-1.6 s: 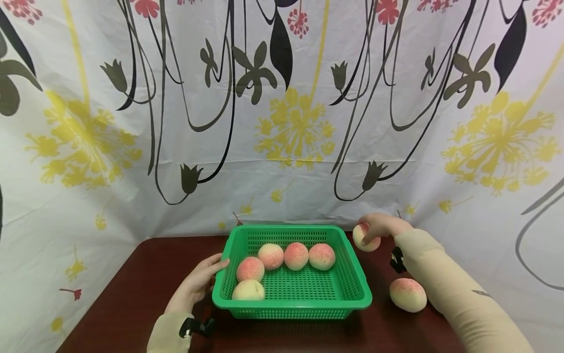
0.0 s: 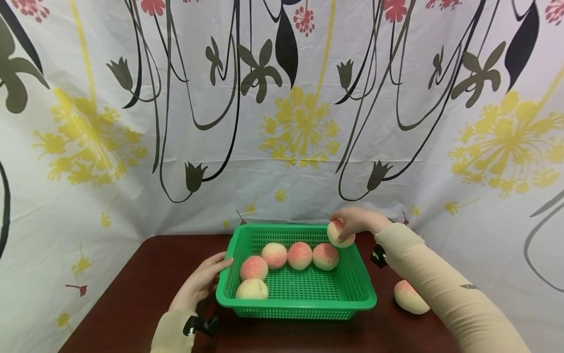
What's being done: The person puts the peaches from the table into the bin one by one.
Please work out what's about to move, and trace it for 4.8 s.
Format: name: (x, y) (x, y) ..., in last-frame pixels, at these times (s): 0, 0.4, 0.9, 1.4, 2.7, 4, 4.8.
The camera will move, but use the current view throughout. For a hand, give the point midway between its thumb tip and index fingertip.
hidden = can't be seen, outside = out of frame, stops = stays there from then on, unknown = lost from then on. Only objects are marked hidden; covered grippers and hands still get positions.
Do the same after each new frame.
pink and yellow peach: (340, 232) (334, 238) (329, 243) (320, 248) (296, 265) (282, 275) (281, 275)
right hand: (338, 231) (332, 235) (327, 242) (317, 248) (294, 265) (282, 277) (283, 276)

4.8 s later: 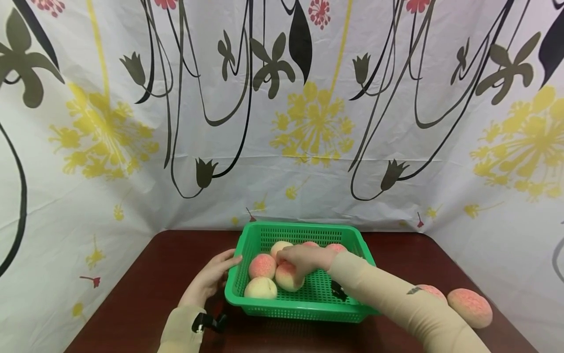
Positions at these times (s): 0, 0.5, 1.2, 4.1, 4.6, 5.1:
pink and yellow peach: (470, 308) (470, 308) (470, 308) hidden hidden (445, 275)
right hand: (292, 276) (290, 274) (325, 242) unknown

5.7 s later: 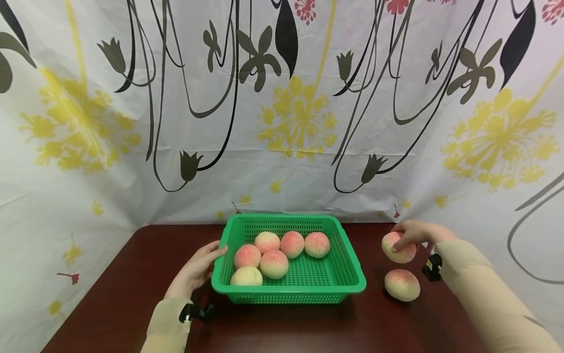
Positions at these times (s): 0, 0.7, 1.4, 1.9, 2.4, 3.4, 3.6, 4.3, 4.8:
pink and yellow peach: (398, 247) (385, 235) (360, 225) (344, 228) (334, 234) (312, 257) (309, 261) (304, 271) (304, 273)
right hand: (397, 242) (383, 229) (358, 221) (341, 224) (331, 229) (309, 254) (307, 258) (305, 270) (304, 274)

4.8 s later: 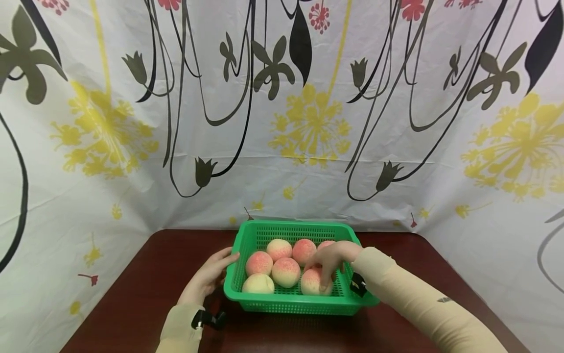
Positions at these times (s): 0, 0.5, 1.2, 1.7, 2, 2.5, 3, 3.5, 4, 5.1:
pink and yellow peach: (316, 281) (313, 284) (304, 288) stops
right hand: (317, 283) (318, 286) (308, 284) (308, 285) (309, 284) (311, 264) (351, 228) (396, 252) (411, 279) (414, 291)

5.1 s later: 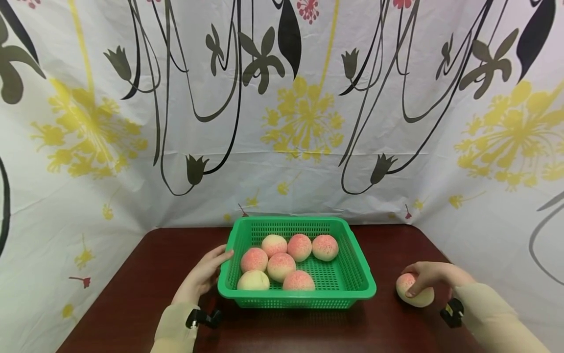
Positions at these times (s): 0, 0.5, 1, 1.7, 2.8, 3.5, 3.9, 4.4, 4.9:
pink and yellow peach: (415, 289) (416, 287) (416, 284) (405, 274) (400, 257) (387, 249) (374, 243) (358, 238) (346, 242)

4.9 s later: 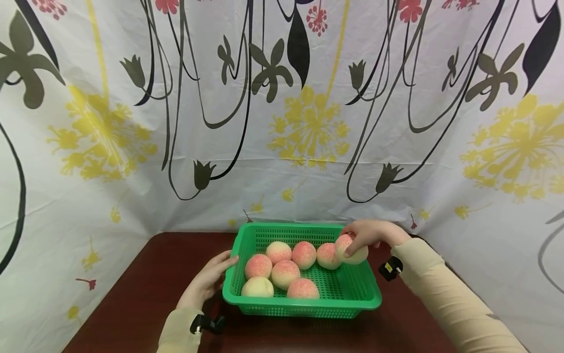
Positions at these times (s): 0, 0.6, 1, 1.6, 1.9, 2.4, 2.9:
pink and yellow peach: (352, 249) (338, 257) (332, 260) (331, 269) (332, 272) (332, 276) (333, 279)
right hand: (346, 247) (332, 254) (327, 258) (326, 270) (327, 273) (328, 275) (330, 279)

